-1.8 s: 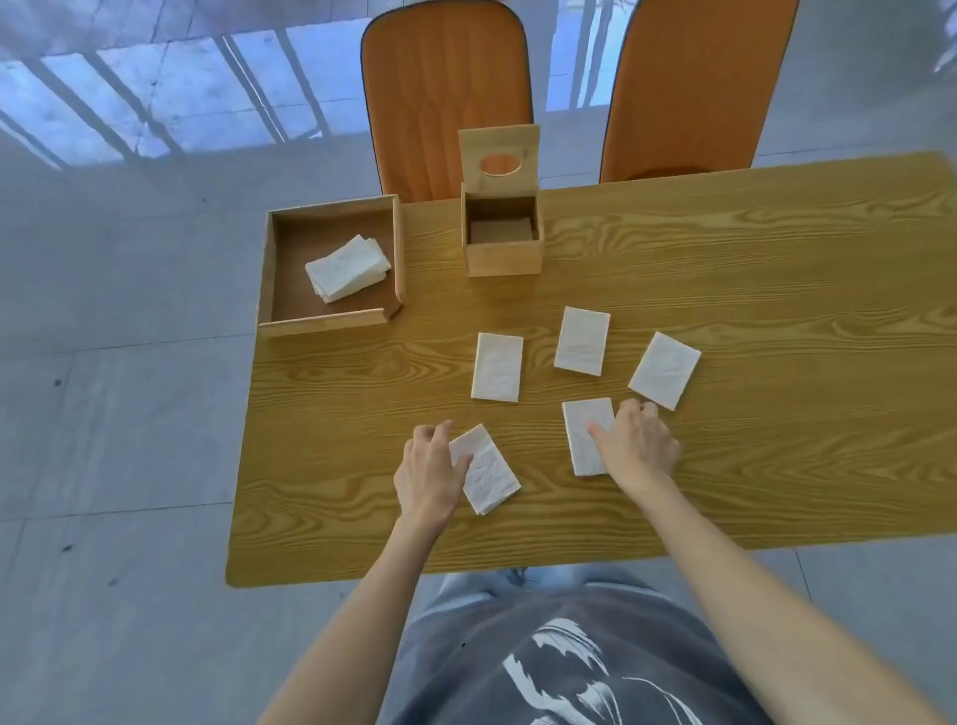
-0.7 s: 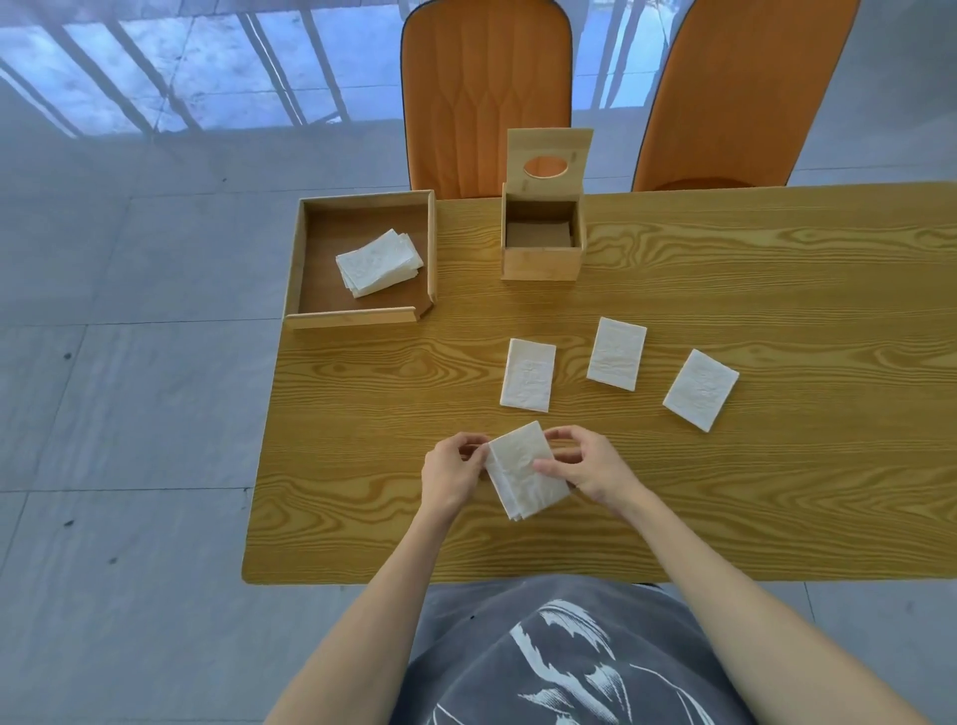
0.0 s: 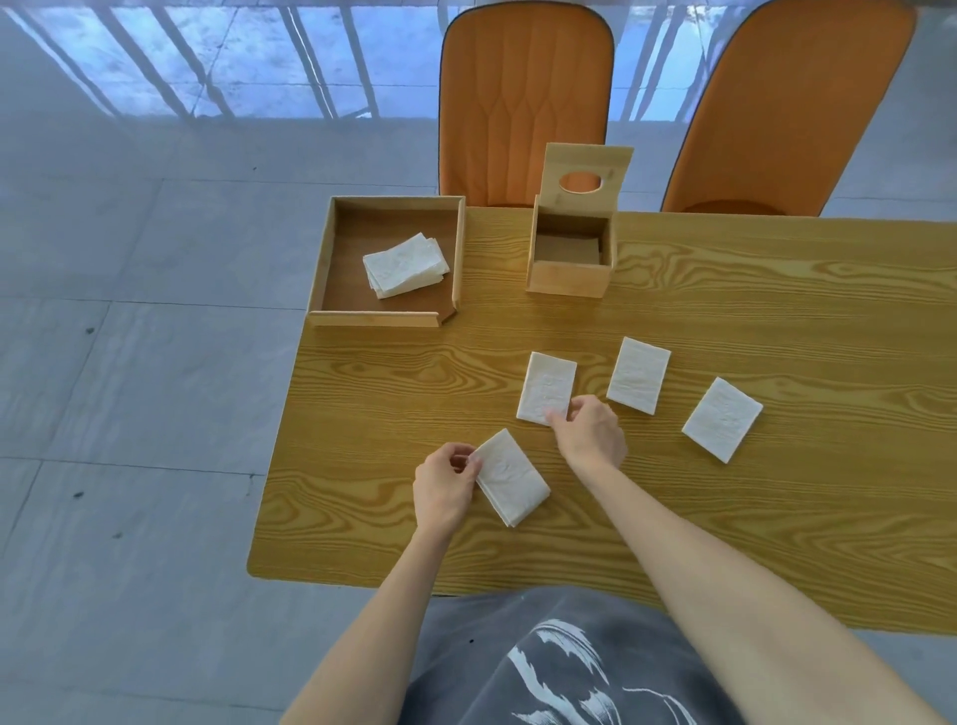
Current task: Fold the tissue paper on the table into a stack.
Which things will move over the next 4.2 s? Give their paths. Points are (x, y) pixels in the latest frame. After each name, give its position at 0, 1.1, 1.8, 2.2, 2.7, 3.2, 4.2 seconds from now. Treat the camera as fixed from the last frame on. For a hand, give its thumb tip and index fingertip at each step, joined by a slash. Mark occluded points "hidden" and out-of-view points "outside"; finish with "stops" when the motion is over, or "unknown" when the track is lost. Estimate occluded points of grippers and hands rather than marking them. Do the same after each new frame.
folded white tissue: (510, 481) (490, 465) (546, 443) stops
folded white tissue: (547, 389) (492, 459) (545, 441) (556, 440) (556, 439) (555, 440) hidden
folded white tissue: (639, 375) (639, 375) (639, 375) (639, 375) (635, 373) (595, 375) (554, 439)
left hand: (478, 454)/(474, 453) (445, 429)/(464, 442) (518, 432)/(514, 426) (521, 426)/(518, 423) (522, 426)/(520, 423) (516, 424)/(519, 422) (516, 416)/(523, 420)
right hand: (550, 406)/(576, 404) (507, 471)/(511, 457) (567, 434)/(583, 423) (639, 376)/(674, 379) (641, 380)/(657, 383) (606, 392)/(607, 382) (571, 436)/(570, 420)

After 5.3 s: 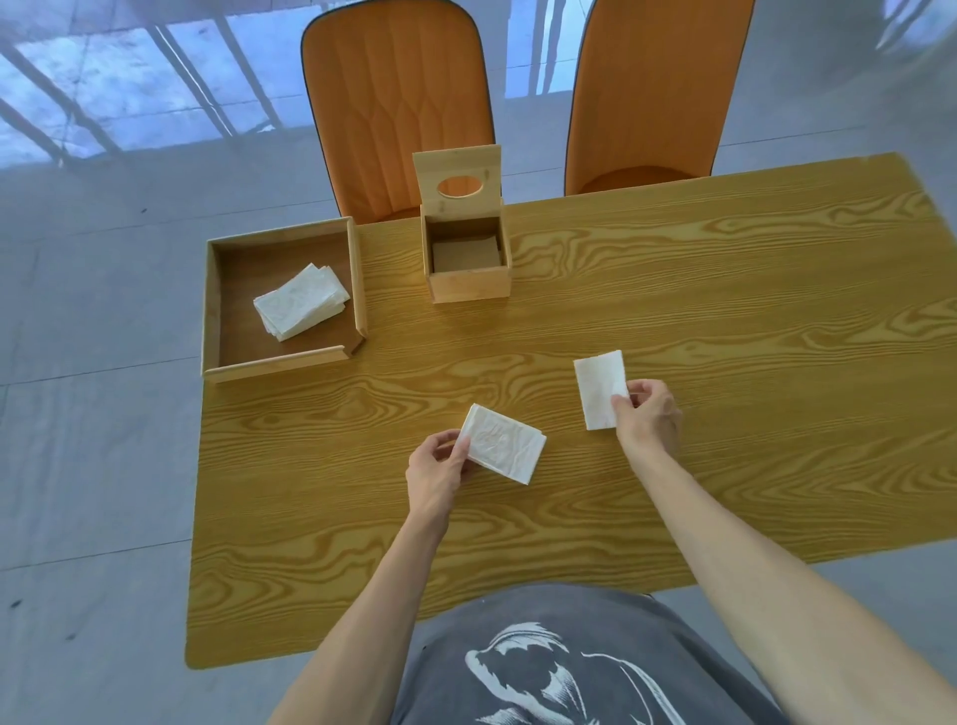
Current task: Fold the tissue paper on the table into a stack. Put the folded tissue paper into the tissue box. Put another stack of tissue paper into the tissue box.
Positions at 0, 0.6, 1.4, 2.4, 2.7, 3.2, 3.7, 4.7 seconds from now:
folded white tissue: (502, 444) (496, 445) (502, 431) (465, 222) (465, 238) (464, 250) stops
folded white tissue: (603, 390) (496, 441) hidden hidden hidden hidden hidden hidden
left hand: (464, 438)/(462, 434) (437, 425)/(466, 436) (481, 443)/(477, 431) (436, 228)/(430, 215) (438, 237)/(434, 233) (435, 223)/(427, 239) (426, 225)/(417, 225) (273, 302)/(264, 316)
right hand: (621, 396)/(629, 390) (509, 435)/(513, 426) (525, 432)/(521, 417) (493, 218)/(495, 203) (491, 235)/(491, 223) (482, 220)/(489, 236) (491, 228)/(495, 210) (296, 293)/(317, 289)

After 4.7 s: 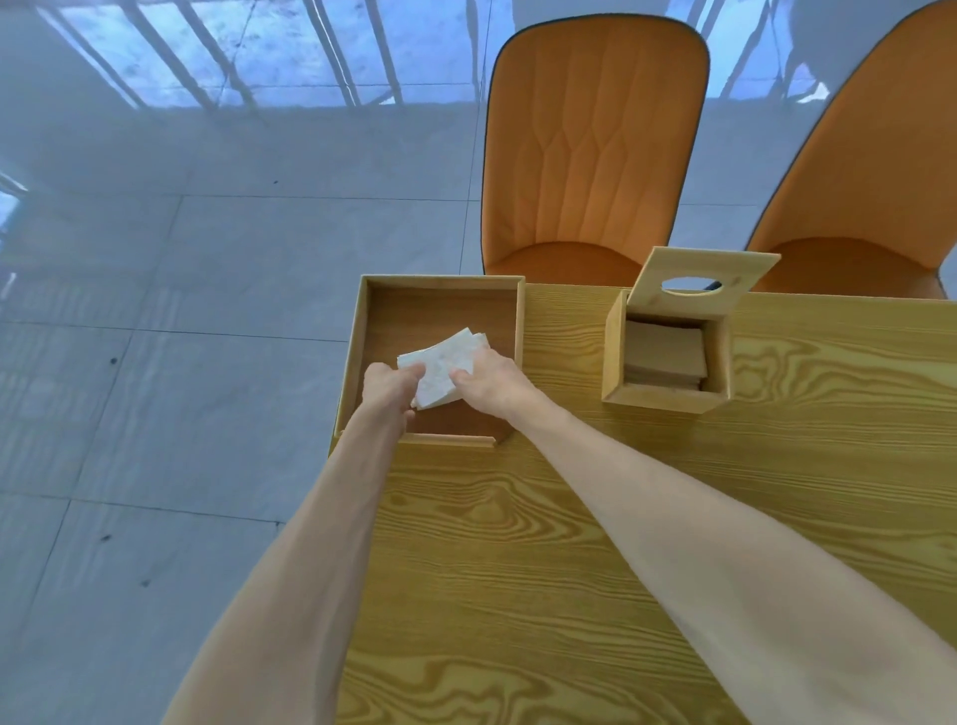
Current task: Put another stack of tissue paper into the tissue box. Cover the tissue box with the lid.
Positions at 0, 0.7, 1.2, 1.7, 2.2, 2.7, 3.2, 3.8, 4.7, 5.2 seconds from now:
stack of white tissues: (441, 368) (441, 385) (467, 374) (626, 369) (694, 361) (682, 354) (678, 353) (682, 352) (682, 352) hidden
wooden tissue box lid with oval hole: (694, 283) (694, 283) (694, 283) (694, 283) (694, 283) (694, 283) (694, 283) (694, 283) (700, 308) (689, 337)
left hand: (424, 368)/(406, 375) (441, 401)/(432, 379) (456, 381)/(449, 364) (595, 344)/(591, 338) (668, 333)/(646, 333) (647, 324)/(626, 329) (638, 327)/(612, 304) (628, 251)/(608, 291) (664, 312)/(623, 315) (650, 368)/(620, 338)
right hand: (456, 370)/(473, 360) (471, 383)/(460, 351) (499, 373)/(497, 356) (658, 367)/(670, 358) (735, 349)/(739, 346) (723, 328)/(733, 325) (715, 332)/(723, 326) (804, 247)/(745, 306) (778, 304)/(749, 316) (743, 363)/(741, 348)

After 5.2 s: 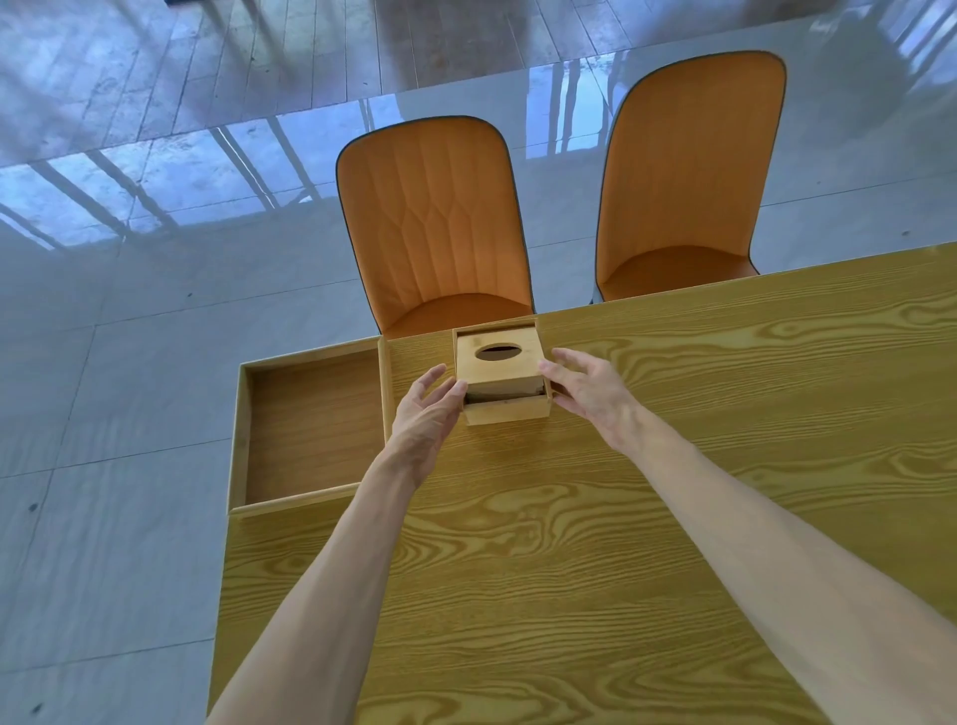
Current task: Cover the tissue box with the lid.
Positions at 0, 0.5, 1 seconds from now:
left hand: (467, 387)/(451, 369) (471, 399)/(450, 376) (473, 407)/(454, 379)
right hand: (535, 367)/(550, 355) (536, 385)/(549, 366) (536, 389)/(548, 368)

